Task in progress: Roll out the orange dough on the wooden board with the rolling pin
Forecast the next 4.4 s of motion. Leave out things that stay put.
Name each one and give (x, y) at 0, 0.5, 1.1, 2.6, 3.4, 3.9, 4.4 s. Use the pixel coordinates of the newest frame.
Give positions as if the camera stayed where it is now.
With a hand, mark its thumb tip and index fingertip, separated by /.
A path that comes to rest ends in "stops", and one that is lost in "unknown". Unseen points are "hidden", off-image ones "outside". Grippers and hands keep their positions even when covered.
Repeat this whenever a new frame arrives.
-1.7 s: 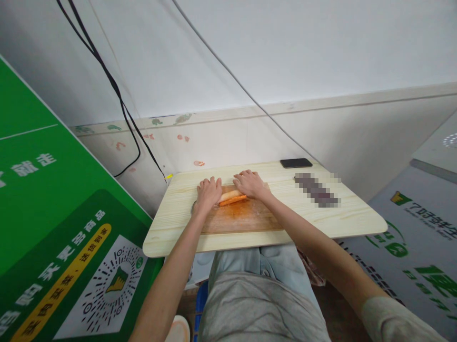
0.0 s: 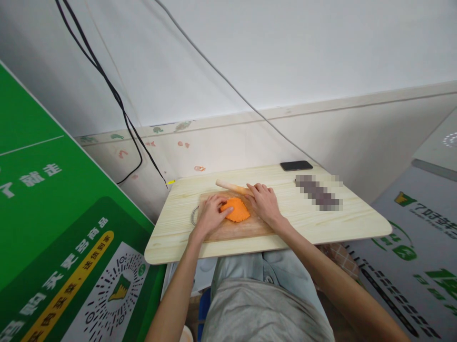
left hand: (231, 206)/(230, 204) (234, 199)/(231, 195) (232, 198)/(229, 193) (236, 200)/(235, 194) (235, 200)/(237, 200) (229, 195)/(231, 199) (235, 198)/(234, 195)
right hand: (248, 194)/(247, 187) (243, 193)/(236, 188) (237, 198)/(232, 194) (237, 200)/(231, 194) (236, 199)/(234, 203) (237, 198)/(235, 198) (239, 196)/(236, 195)

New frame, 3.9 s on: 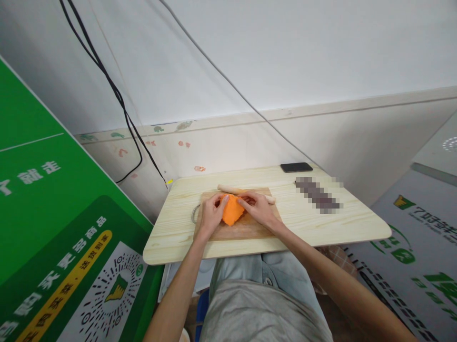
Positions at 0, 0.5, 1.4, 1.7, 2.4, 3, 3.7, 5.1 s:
right hand: (237, 199)/(235, 198) (239, 197)/(236, 196) (236, 202)/(233, 189) (237, 199)/(234, 192) (235, 203)/(231, 197) (236, 198)/(235, 191) (235, 201)/(233, 193) (237, 199)/(238, 204)

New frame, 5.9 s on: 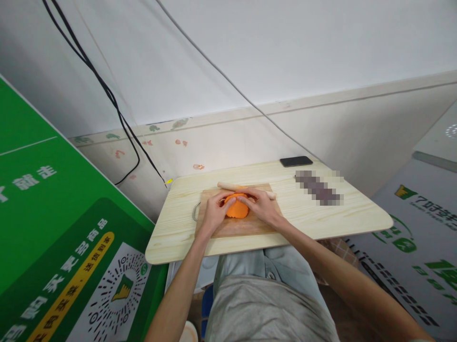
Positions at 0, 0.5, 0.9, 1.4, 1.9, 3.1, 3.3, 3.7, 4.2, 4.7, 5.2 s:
wooden rolling pin: (246, 190) (246, 190) (246, 190) (246, 190) (246, 190) (240, 188) (238, 203) (236, 202) (235, 198) (236, 206) (238, 218)
left hand: (236, 197)/(236, 194) (234, 197)/(233, 195) (235, 195)/(232, 189) (237, 197)/(235, 191) (236, 197)/(234, 193) (216, 185)/(216, 182) (222, 188)/(222, 181) (223, 187)/(219, 183) (222, 182)/(220, 181) (223, 194)/(219, 184) (224, 212)/(220, 199)
right hand: (237, 196)/(234, 193) (236, 196)/(234, 192) (238, 194)/(237, 190) (238, 196)/(234, 190) (237, 197)/(233, 193) (252, 194)/(248, 188) (246, 204)/(239, 195) (240, 195)/(235, 189) (243, 188)/(239, 177) (245, 197)/(242, 184) (250, 218)/(246, 197)

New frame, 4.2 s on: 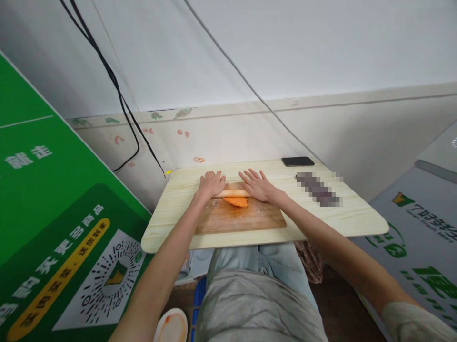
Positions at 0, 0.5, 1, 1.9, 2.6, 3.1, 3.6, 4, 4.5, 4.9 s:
wooden rolling pin: (235, 193) (235, 200) (237, 212) (234, 198) (233, 191) (233, 197) (235, 207) (234, 210) (255, 180) (259, 178)
orange dough: (236, 199) (236, 204) (235, 205) (235, 203) (233, 190) (234, 201) (235, 205) (235, 204) (236, 206) (241, 207)
left hand: (223, 176)/(221, 175) (223, 188)/(219, 178) (223, 206)/(220, 192) (221, 187)/(216, 174) (219, 179)/(218, 171) (221, 183)/(217, 172) (222, 196)/(217, 184) (218, 195)/(218, 187) (233, 205)/(227, 198) (228, 208)/(243, 203)
right hand: (244, 183)/(240, 172) (245, 192)/(243, 179) (249, 213)/(247, 192) (241, 186)/(241, 175) (239, 177)/(239, 167) (243, 186)/(242, 173) (245, 202)/(246, 186) (248, 211)/(244, 202) (268, 188)/(264, 182) (270, 188)/(266, 183)

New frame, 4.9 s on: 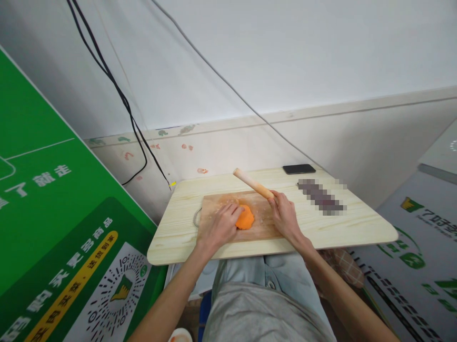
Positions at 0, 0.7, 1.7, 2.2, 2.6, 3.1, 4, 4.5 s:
wooden rolling pin: (260, 188) (245, 197) (243, 212) (244, 223) (244, 229) (244, 221) (238, 203) (238, 206)
left hand: (231, 219)/(245, 213) (235, 228)/(240, 218) (226, 205)/(227, 197) (227, 222)/(226, 206) (227, 235)/(226, 213) (228, 221)/(225, 205) (223, 192)/(220, 182) (224, 198)/(222, 188)
right hand: (271, 197)/(267, 192) (260, 202)/(254, 196) (258, 202)/(260, 192) (261, 221)/(261, 202) (263, 233)/(264, 210) (259, 214)/(256, 199) (246, 187)/(244, 179) (248, 192)/(247, 184)

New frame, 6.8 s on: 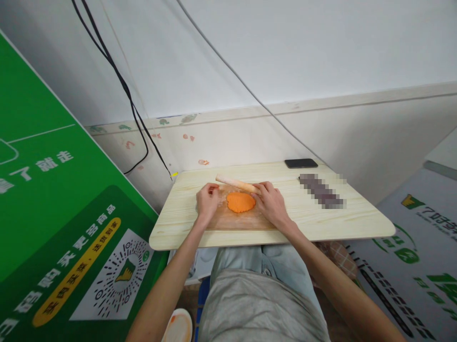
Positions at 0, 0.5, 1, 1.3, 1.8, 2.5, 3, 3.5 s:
wooden rolling pin: (243, 186) (241, 195) (242, 198) (241, 203) (242, 208) (242, 206) (240, 195) (240, 190)
left hand: (217, 188)/(219, 187) (230, 185)/(235, 180) (233, 188)/(230, 182) (229, 192)/(228, 187) (227, 199)/(226, 192) (227, 196)/(225, 188) (225, 180)/(220, 174) (224, 173)/(223, 170)
right hand: (253, 193)/(252, 186) (250, 192)/(250, 191) (255, 189)/(256, 179) (257, 194)/(260, 183) (257, 200)/(258, 192) (256, 196)/(256, 188) (251, 181)/(251, 177) (253, 175)/(254, 177)

